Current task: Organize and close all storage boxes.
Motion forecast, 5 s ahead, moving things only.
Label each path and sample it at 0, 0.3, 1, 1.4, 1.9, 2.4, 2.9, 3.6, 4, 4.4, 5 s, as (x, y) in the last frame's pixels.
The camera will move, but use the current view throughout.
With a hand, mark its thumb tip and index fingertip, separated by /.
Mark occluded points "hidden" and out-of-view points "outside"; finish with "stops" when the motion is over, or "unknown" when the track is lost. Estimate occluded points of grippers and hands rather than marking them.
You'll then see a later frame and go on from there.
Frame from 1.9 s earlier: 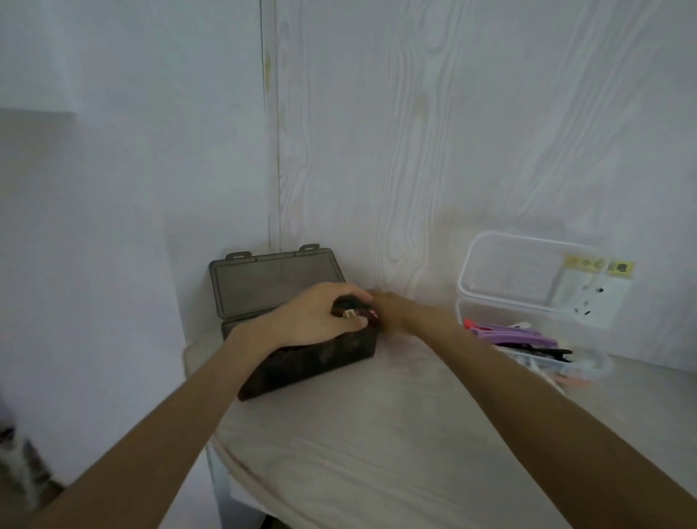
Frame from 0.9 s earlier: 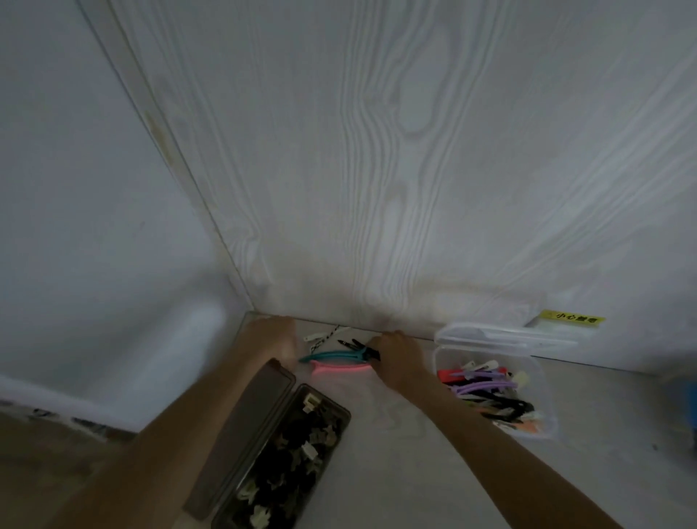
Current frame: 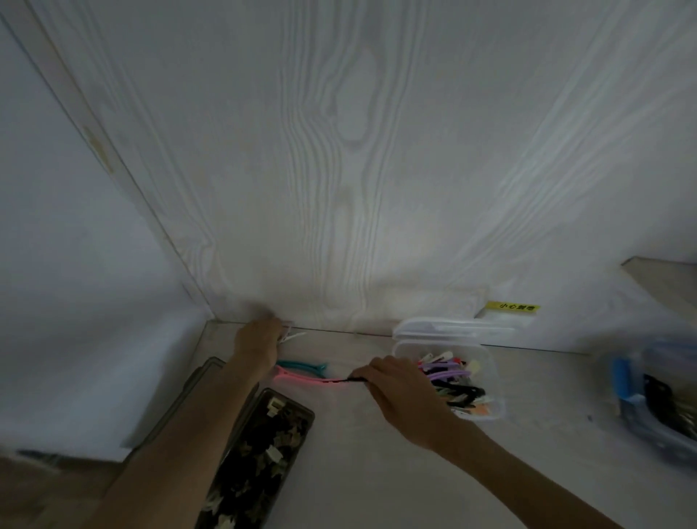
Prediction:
clear box with white-rimmed lid: (452, 380) (452, 380) (452, 380) (451, 376) (527, 389) (515, 394) stops
long pink hair clip: (303, 377) (303, 377) (303, 377) (303, 377) (353, 377) (332, 375) (353, 353) (344, 363) (483, 369) (526, 387) hidden
long teal hair clip: (303, 368) (303, 368) (303, 368) (303, 368) (347, 366) (334, 365) (357, 367) (377, 416) (563, 410) (566, 393) (476, 370)
black hair clip: (346, 380) (438, 372) (508, 373) (508, 373) (508, 373) (508, 373) (508, 373) (508, 373) hidden hidden hidden
white hair clip: (293, 336) (316, 321) hidden hidden hidden hidden hidden hidden hidden hidden hidden
black-and-white patterned hair clip: (285, 333) (308, 315) hidden hidden hidden hidden (427, 381) (385, 424) hidden hidden hidden
left hand: (279, 340)/(275, 333) (301, 330)/(298, 329) (400, 361)/(394, 346) (292, 386)/(294, 348) (339, 379)/(338, 354) (328, 376)/(322, 360) (335, 364)/(330, 352) (333, 371)/(334, 362) (458, 370)/(462, 360) (503, 386)/(515, 364) (456, 331)/(456, 301)
right hand: (367, 384)/(351, 379) (449, 375)/(431, 364) (471, 387)/(455, 383) (382, 376)/(373, 345) (457, 376)/(438, 362) (378, 353)/(372, 353) (435, 376)/(427, 375) (392, 409)/(387, 407) (569, 419)/(553, 410) (572, 405)/(560, 404) (555, 411)/(542, 390)

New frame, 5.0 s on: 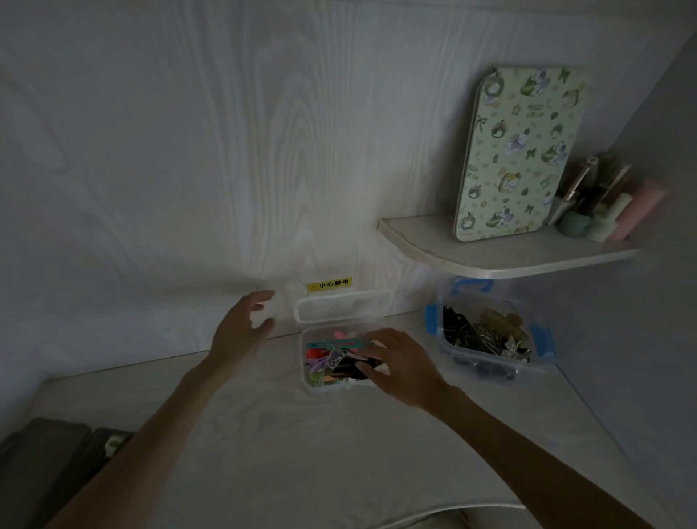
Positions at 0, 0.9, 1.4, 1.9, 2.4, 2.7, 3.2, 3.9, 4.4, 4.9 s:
clear box with white-rimmed lid: (342, 358) (295, 365) (304, 368) (303, 367) (288, 358) (272, 351) stops
clear lid with blue handle: (475, 291) (475, 291) (475, 291) (475, 291) (475, 291) (475, 291) (475, 291) (489, 294) (485, 301) (495, 324)
left hand: (273, 317)/(272, 291) (264, 432)/(280, 370) (292, 392)/(278, 375) (293, 405)/(287, 368) (280, 398)/(276, 362) (263, 390)/(261, 359) (277, 391)/(266, 358) (455, 283)/(449, 284) (458, 293)/(447, 290) (466, 332)/(478, 323)
right hand: (360, 359)/(355, 346) (333, 395)/(316, 353) (315, 402)/(319, 355) (327, 401)/(323, 361) (314, 383)/(309, 352) (295, 374)/(291, 341) (299, 369)/(297, 332) (527, 296)/(542, 275) (529, 316)/(534, 284) (555, 322)/(551, 327)

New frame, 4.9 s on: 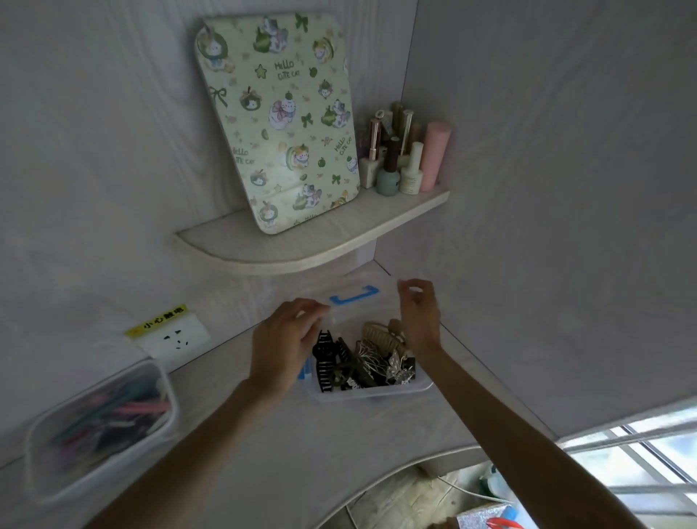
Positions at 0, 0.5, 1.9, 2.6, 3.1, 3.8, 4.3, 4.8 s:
clear box with blue latches: (365, 363) (366, 373) (369, 368) (243, 369) (235, 369) (236, 363) stops
clear lid with blue handle: (355, 299) (365, 342) (369, 353) (243, 355) (233, 358) stops
left hand: (320, 322)/(330, 308) (299, 371)/(317, 358) (313, 342)/(308, 350) (179, 375)/(171, 403) (156, 381)/(150, 385) outside outside outside
right hand: (402, 280)/(401, 286) (411, 341)/(422, 327) (420, 356)/(429, 352) (293, 329)/(298, 316) (274, 334)/(281, 311) outside outside outside

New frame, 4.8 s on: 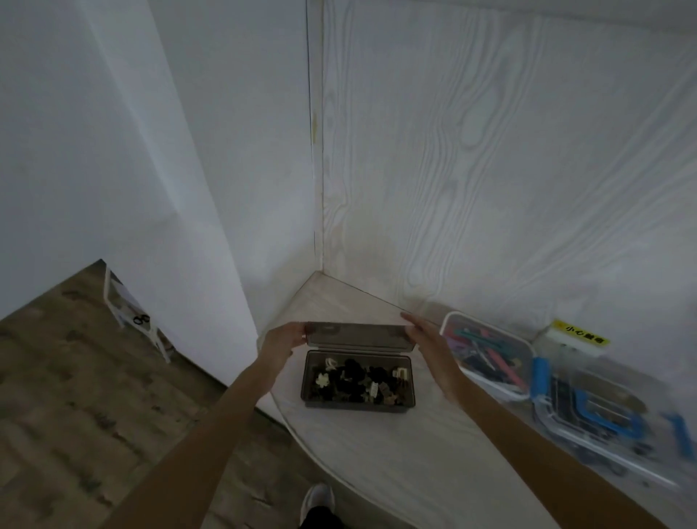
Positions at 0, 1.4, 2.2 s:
dark translucent hinged box: (357, 376) (356, 352) (391, 312)
left hand: (302, 333)/(316, 331) (313, 397)/(327, 369) (370, 321)/(374, 298)
right hand: (405, 327)/(398, 312) (389, 396)/(385, 365) (411, 335)/(415, 321)

